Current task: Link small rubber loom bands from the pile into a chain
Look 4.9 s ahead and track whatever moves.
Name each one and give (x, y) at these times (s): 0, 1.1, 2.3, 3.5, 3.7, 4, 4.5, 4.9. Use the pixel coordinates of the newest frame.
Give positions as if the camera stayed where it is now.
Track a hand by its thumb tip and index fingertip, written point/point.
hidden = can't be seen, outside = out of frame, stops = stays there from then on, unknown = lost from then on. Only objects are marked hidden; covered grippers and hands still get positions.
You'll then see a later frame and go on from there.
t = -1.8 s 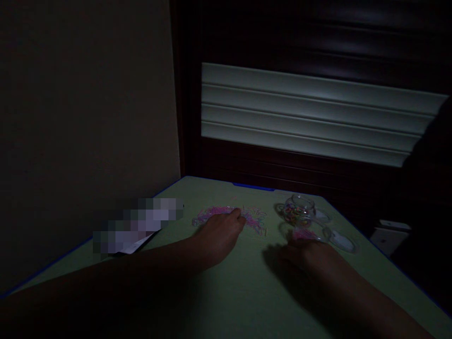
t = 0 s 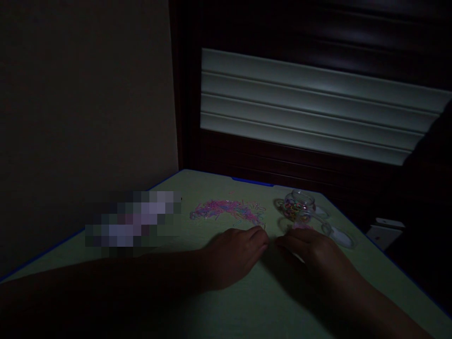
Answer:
small pink rubber loom band: (273, 240) (310, 218) hidden hidden hidden hidden hidden hidden
left hand: (265, 248)/(263, 251) (263, 246)/(262, 250) (262, 247)/(261, 252) (225, 218)/(225, 220) (221, 219)/(221, 222) (223, 216)/(219, 223) stops
right hand: (287, 251)/(283, 262) (325, 228)/(315, 227) (324, 232)/(313, 230) (298, 246)/(292, 253) stops

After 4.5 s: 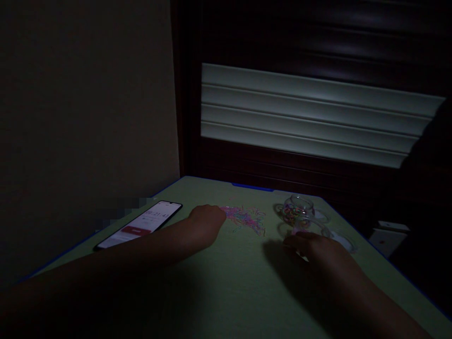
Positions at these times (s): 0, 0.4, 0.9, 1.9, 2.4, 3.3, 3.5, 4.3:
left hand: (221, 219)/(219, 228) (220, 219)/(219, 229) (220, 221)/(219, 228) (226, 221)/(229, 227) (231, 213)/(233, 217) (233, 219)/(238, 222) (235, 219)/(240, 222) (239, 223)/(243, 226)

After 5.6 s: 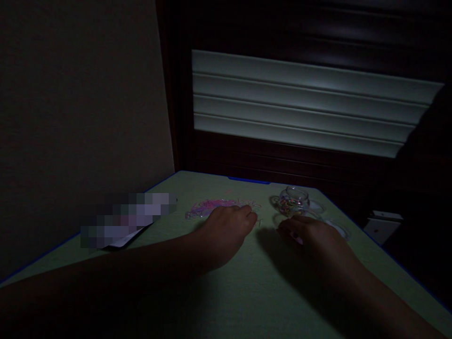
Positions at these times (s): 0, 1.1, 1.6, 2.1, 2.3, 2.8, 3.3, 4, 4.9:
small pink rubber loom band: hidden hidden hidden (267, 225) (269, 225) (271, 227) (272, 229) (277, 226) (283, 218)
left hand: (245, 225)/(248, 227) (251, 231)/(256, 231) (252, 232)/(257, 233) (253, 232)/(259, 233) (254, 233)/(259, 234) (253, 234)/(259, 235) (252, 236)/(258, 238) (252, 233)/(256, 236) (253, 235)/(252, 238)
right hand: (287, 233)/(286, 241) (286, 232)/(276, 228) (286, 231)/(276, 228) (286, 233)/(273, 227) (284, 233)/(274, 231) (284, 234)/(276, 237) (284, 234)/(278, 241) (286, 231)/(286, 240) (289, 226)/(290, 231)

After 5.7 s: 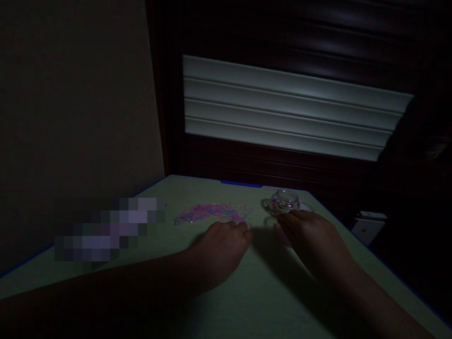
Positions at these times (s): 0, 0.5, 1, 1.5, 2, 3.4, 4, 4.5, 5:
small pink rubber loom band: (278, 218) (281, 216) (284, 212) (286, 210) (287, 211) hidden hidden hidden hidden
right hand: (284, 226)/(279, 225) (287, 223)/(282, 222) (291, 220)/(287, 222) (292, 218)/(288, 218) (293, 217)/(291, 220) (303, 219)/(299, 223) (305, 221)/(303, 224) (307, 222)/(303, 225) (302, 219)/(296, 211)

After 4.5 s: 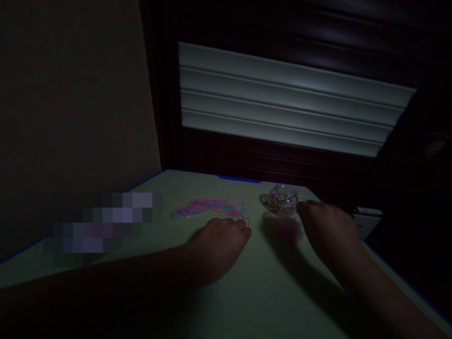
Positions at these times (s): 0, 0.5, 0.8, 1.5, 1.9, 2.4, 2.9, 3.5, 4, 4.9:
left hand: (243, 239)/(241, 244) (242, 240)/(240, 244) (242, 240)/(241, 244) (236, 234)/(232, 239) (234, 234)/(231, 238) (231, 226)/(226, 230) (225, 219)/(222, 223) (218, 218)/(220, 219) (210, 227)/(217, 229) (217, 227)/(227, 225)
right hand: (307, 215)/(303, 218) (302, 212)/(296, 204) (302, 213)/(296, 203) unknown

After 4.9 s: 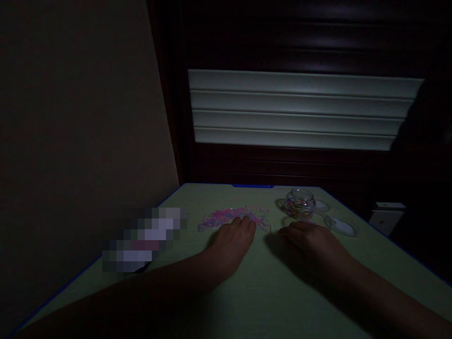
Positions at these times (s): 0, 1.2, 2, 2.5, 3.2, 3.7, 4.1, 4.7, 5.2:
small pink rubber loom band: hidden (278, 232) (276, 235) (279, 235) (310, 207) (313, 211) hidden hidden hidden
left hand: (242, 236)/(250, 233) (266, 244)/(265, 247) (267, 247)/(268, 249) (267, 246)/(268, 248) (266, 246)/(268, 248) (266, 246)/(267, 248) (266, 245)/(267, 248) (266, 246)/(267, 248) (262, 242)/(262, 245)
right hand: (289, 238)/(283, 243) (289, 238)/(286, 245) (288, 245)/(286, 252) (289, 242)/(288, 251) (318, 216)/(316, 218) (327, 220)/(322, 223) (326, 220)/(320, 222) (303, 226)/(300, 224) (290, 246)/(291, 252)

